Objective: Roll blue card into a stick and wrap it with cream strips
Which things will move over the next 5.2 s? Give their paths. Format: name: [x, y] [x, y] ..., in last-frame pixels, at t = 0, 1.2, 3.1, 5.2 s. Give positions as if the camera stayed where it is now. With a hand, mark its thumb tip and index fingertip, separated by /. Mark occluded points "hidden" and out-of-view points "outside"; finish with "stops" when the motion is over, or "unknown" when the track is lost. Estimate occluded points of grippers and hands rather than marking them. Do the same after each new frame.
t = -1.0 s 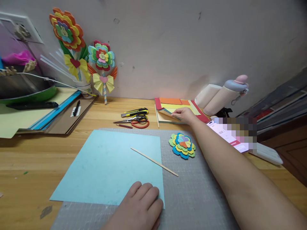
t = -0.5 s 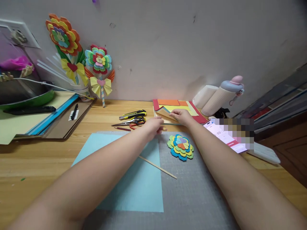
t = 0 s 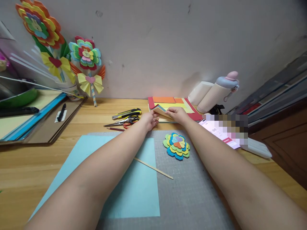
cream paper sheet: [162, 119] [160, 119] [100, 215] [100, 215]
left hand: [157, 108]/[159, 110] [155, 108]/[154, 110] [91, 145]/[96, 138] [156, 105]/[154, 107]
right hand: [164, 112]/[166, 114] [168, 115]/[165, 109] [166, 114]/[166, 110] [181, 109]/[170, 101]

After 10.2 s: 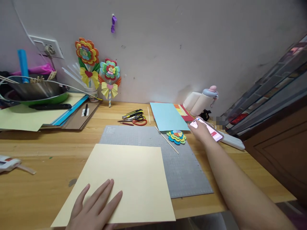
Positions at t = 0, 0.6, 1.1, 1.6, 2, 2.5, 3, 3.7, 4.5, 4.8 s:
cream paper sheet: hidden [134, 170] [138, 166] [140, 169] [138, 169] [137, 165] [136, 166] [135, 165] [133, 163] [132, 163]
right hand: [188, 123]/[189, 119] [181, 196]/[168, 188] [172, 188]/[164, 187] [176, 193]/[168, 191] [175, 193]/[167, 191] [166, 190]/[161, 188] [155, 192]/[153, 194] [166, 189]/[165, 192] [174, 190]/[170, 190] [172, 191]/[170, 191]

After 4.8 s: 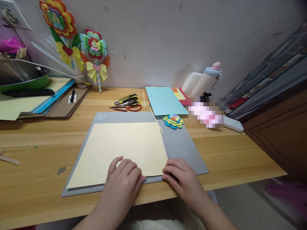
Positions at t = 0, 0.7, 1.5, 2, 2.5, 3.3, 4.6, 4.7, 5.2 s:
left hand: [142, 172]/[140, 179] [142, 167]/[139, 174] [142, 170]/[159, 171] [143, 170]/[161, 170] [140, 168]/[163, 170] [133, 169]/[140, 173] [130, 169]/[127, 176] [124, 173]/[121, 178] [92, 180]/[90, 183]
right hand: [165, 174]/[163, 174] [166, 165]/[169, 171] [164, 162]/[170, 168] [170, 192]/[159, 185] [173, 192]/[165, 168] [170, 186]/[160, 166] [145, 192]/[136, 171] [143, 194]/[136, 170] [142, 196]/[135, 172]

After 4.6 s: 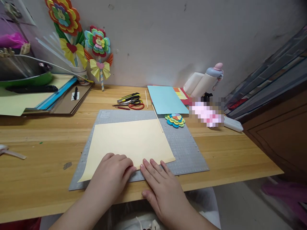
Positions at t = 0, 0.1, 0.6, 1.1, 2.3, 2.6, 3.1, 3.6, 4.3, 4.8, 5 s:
left hand: [134, 165]/[131, 172] [129, 169]/[126, 174] [97, 175]/[95, 178] [96, 174]/[95, 177] [99, 204]/[99, 180] [98, 207]/[98, 182] [98, 205]/[100, 181] [100, 203]/[101, 181] [97, 202]/[101, 178] [162, 192]/[153, 166] [140, 188]/[140, 169]
right hand: [148, 187]/[140, 167] [147, 189]/[140, 166] [146, 191]/[139, 168] [124, 211]/[118, 178] [112, 222]/[102, 182] [114, 219]/[103, 182] [114, 219]/[104, 183] [116, 199]/[108, 178] [174, 175]/[163, 163] [181, 171]/[171, 161] [181, 172]/[171, 161]

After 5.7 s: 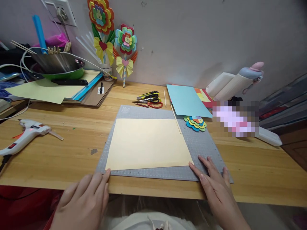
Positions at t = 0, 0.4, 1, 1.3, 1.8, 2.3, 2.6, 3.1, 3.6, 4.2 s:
cream paper sheet: [148, 142] [147, 142] [146, 141] [146, 141] [143, 144] [138, 151] [139, 153] [140, 153] [136, 153] [146, 149]
long wooden stick: [177, 119] [177, 119] [177, 119] [177, 119] [177, 119] [177, 119] [177, 119] [177, 119] [179, 121] [192, 123]
left hand: [102, 189]/[111, 172] [100, 174]/[98, 174] [141, 166]/[142, 170] [142, 167]/[142, 170] [146, 172]/[150, 170] [140, 187]/[148, 179] [132, 192]/[142, 185] [123, 189]/[138, 181] [116, 186]/[132, 181] [137, 178]/[147, 173]
right hand: [201, 177]/[190, 164] [194, 170]/[187, 164] [168, 165]/[167, 169] [164, 167]/[166, 170] [153, 172]/[153, 174] [179, 171]/[179, 177] [202, 168]/[202, 173] [196, 161]/[185, 151] [183, 143]/[182, 132] [189, 177]/[178, 171]

